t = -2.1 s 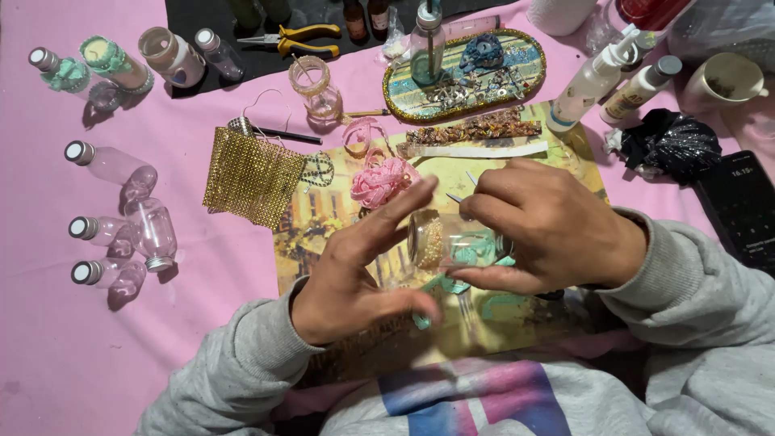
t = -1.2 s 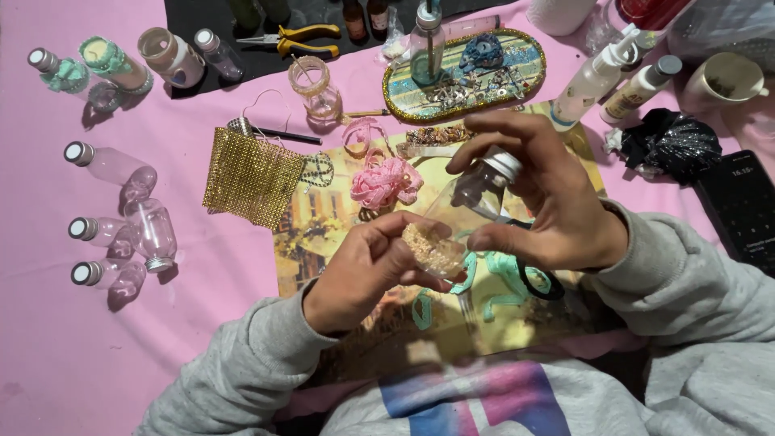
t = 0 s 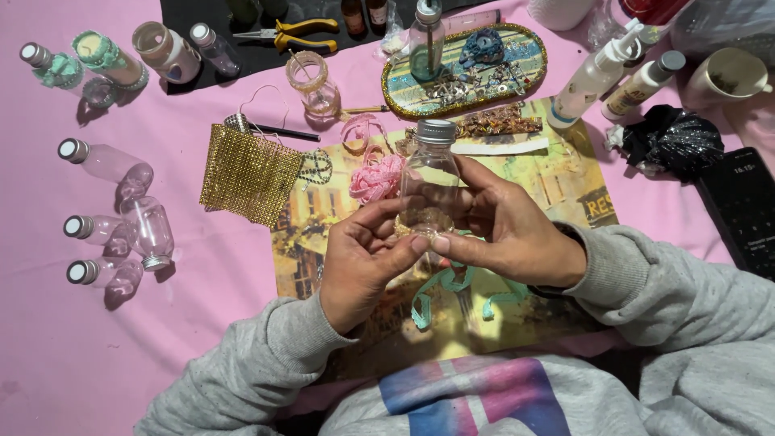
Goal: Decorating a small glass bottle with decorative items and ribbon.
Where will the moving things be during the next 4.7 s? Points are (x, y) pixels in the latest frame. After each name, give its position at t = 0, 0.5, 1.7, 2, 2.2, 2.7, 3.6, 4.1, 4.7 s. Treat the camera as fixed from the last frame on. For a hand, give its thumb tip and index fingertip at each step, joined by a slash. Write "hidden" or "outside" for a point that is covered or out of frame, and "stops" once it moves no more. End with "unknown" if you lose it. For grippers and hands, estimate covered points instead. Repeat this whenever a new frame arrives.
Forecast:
clear bottle with silver cap and gold lace trim: (431, 184) (428, 185) (439, 207) (446, 199) (446, 196) (452, 195) (457, 200) stops
left hand: (421, 241)/(419, 200) (423, 243)/(423, 200) (439, 262)/(386, 187) (436, 250)/(394, 204) (442, 254)/(397, 203) (436, 250)/(414, 217) (437, 256)/(415, 221) (437, 263)/(398, 201) (439, 262)/(398, 199)
right hand: (439, 245)/(415, 166) (441, 247)/(421, 158) (436, 254)/(444, 135) (450, 229)/(438, 140) (463, 213)/(432, 150) (462, 219)/(434, 178) (459, 230)/(436, 184) (459, 238)/(436, 177) (463, 236)/(441, 177)

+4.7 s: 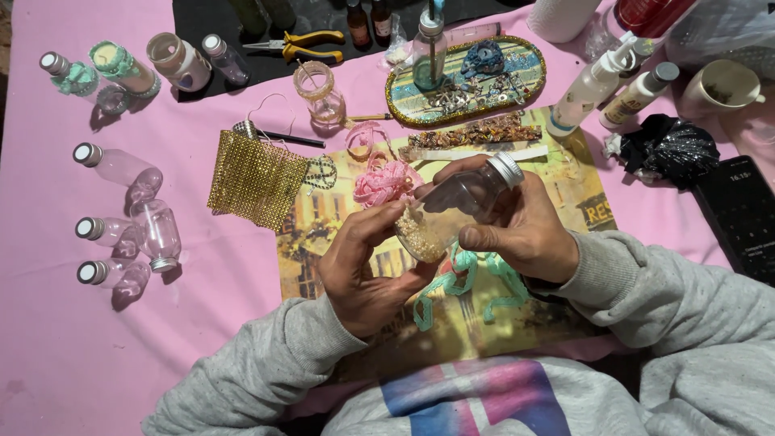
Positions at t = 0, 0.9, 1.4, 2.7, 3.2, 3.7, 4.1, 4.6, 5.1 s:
clear bottle with silver cap and gold lace trim: (454, 208) (455, 202) (446, 197) (416, 195) (419, 190) (420, 194) (419, 198) (398, 212) (375, 222)
left hand: (440, 265)/(399, 203) (450, 272)/(413, 212) (436, 303)/(432, 294) (417, 255)/(418, 187) (417, 249)/(423, 185) (423, 257)/(417, 185) (426, 261)/(419, 186) (425, 262)/(418, 182) (421, 266)/(413, 213)
right hand: (463, 239)/(441, 181) (454, 238)/(441, 183) (447, 229)/(438, 184) (454, 207)/(436, 178) (450, 238)/(426, 159) (450, 249)/(425, 166) (450, 252)/(421, 169) (447, 246)/(420, 165) (501, 236)/(502, 204)

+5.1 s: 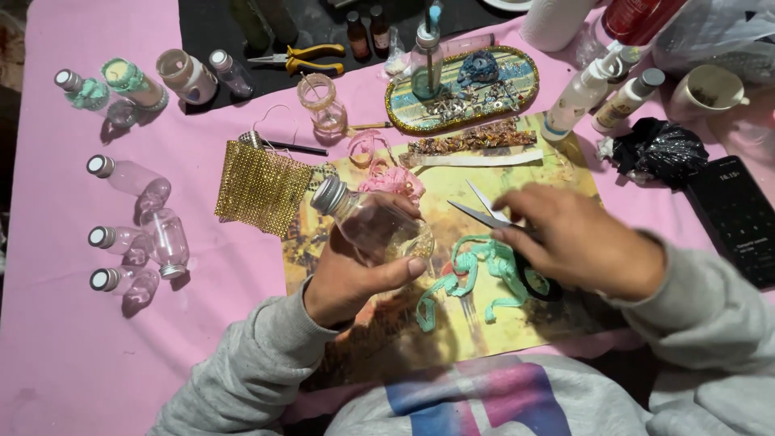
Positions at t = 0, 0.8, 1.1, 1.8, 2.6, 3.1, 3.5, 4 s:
black-handled scissors: (509, 228) (529, 225) (547, 214) (483, 258) (477, 261) stops
left hand: (419, 268)/(411, 217) (419, 264)/(415, 221) (420, 263)/(412, 217) (425, 263)/(416, 212) (433, 268)/(427, 225) (435, 269)/(433, 219) stops
right hand: (500, 238)/(500, 207) (554, 258)/(553, 220) (561, 248)/(560, 201) (460, 324)/(472, 233) (468, 329)/(468, 241) (471, 332)/(468, 245) (480, 330)/(473, 245) (484, 324)/(477, 247)

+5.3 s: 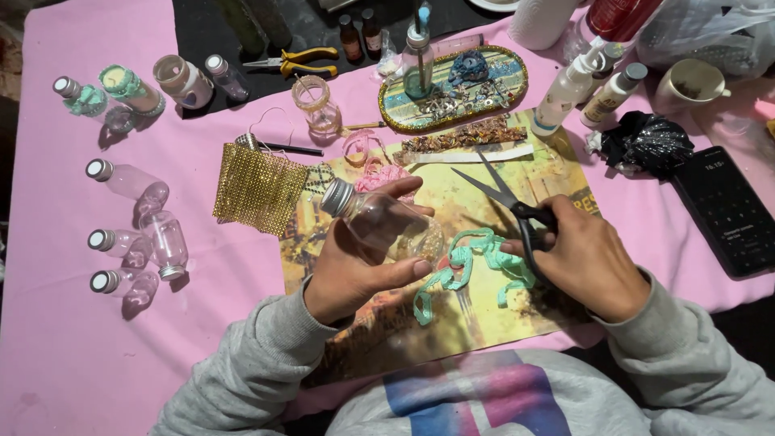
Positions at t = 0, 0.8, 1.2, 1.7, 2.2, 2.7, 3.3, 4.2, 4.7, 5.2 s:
clear bottle with silver cap and gold lace trim: (385, 225) (395, 217) (395, 222) (393, 224) (391, 240) (395, 237) (392, 238) (386, 231) (400, 236) (406, 239)
left hand: (424, 269)/(414, 184) (425, 269)/(419, 181) (430, 277)/(407, 184) (431, 275)/(408, 186) (439, 278)/(409, 204) (438, 280)/(402, 190) (435, 276)/(404, 190) (423, 275)/(407, 203) (426, 277)/(407, 188) (424, 275)/(408, 207)
right hand: (513, 244)/(544, 220) (496, 255)/(485, 241) (464, 270)/(459, 242) (456, 276)/(442, 258) (452, 262)/(460, 229) (450, 254)/(450, 238) (445, 256)/(445, 241) (431, 293)/(443, 226) (444, 272)/(453, 206) (449, 270)/(456, 203)

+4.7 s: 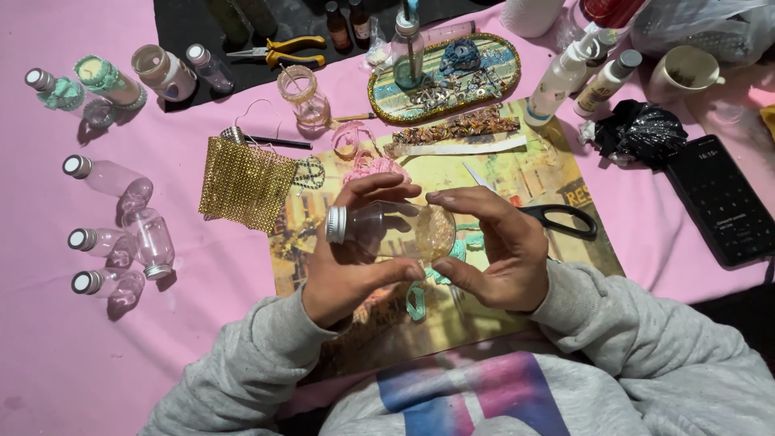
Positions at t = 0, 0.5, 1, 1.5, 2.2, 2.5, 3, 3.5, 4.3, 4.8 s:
clear bottle with silver cap and gold lace trim: (392, 231) (399, 234) (401, 247) (404, 249) (403, 253) (403, 253) (401, 253) (403, 253) (401, 253) (397, 246)
left hand: (420, 273)/(399, 181) (418, 270)/(401, 201) (418, 289)/(405, 224) (422, 289)/(407, 230) (423, 294)/(405, 237) (424, 295)/(406, 238) (415, 298)/(404, 231) (421, 294)/(407, 235) (424, 297)/(404, 236) (412, 287)/(397, 217)
right hand: (439, 267)/(447, 200) (444, 265)/(449, 196) (450, 284)/(451, 220) (451, 278)/(450, 217) (452, 271)/(447, 225) (453, 273)/(449, 232) (449, 287)/(450, 252) (459, 283)/(458, 232) (459, 267)/(458, 244) (468, 274)/(464, 227)

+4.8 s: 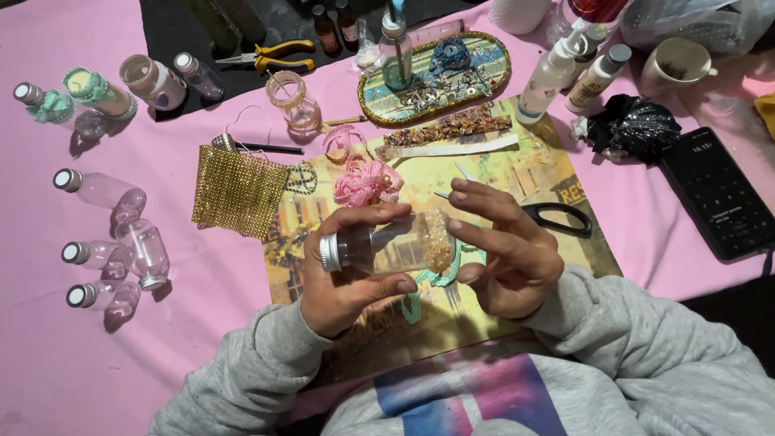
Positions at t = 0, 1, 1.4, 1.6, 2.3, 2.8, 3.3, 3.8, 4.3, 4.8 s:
clear bottle with silver cap and gold lace trim: (389, 246) (371, 232) (375, 230) (382, 225) (377, 217) stops
left hand: (405, 287)/(388, 217) (387, 245)/(371, 210) (390, 237)/(376, 213) (401, 254)/(375, 203) (391, 233)/(370, 196) (391, 229)/(368, 198) (395, 228)/(367, 200) (388, 227)/(364, 196) (386, 222)/(370, 194) (385, 212)/(378, 190)
right hand: (459, 273)/(454, 225) (477, 238)/(464, 215) (409, 273)/(409, 209) (417, 270)/(419, 192) (405, 264)/(426, 198) (401, 258)/(419, 192) (415, 243)/(417, 188) (416, 257)/(418, 184) (412, 265)/(426, 180) (401, 263)/(405, 245)

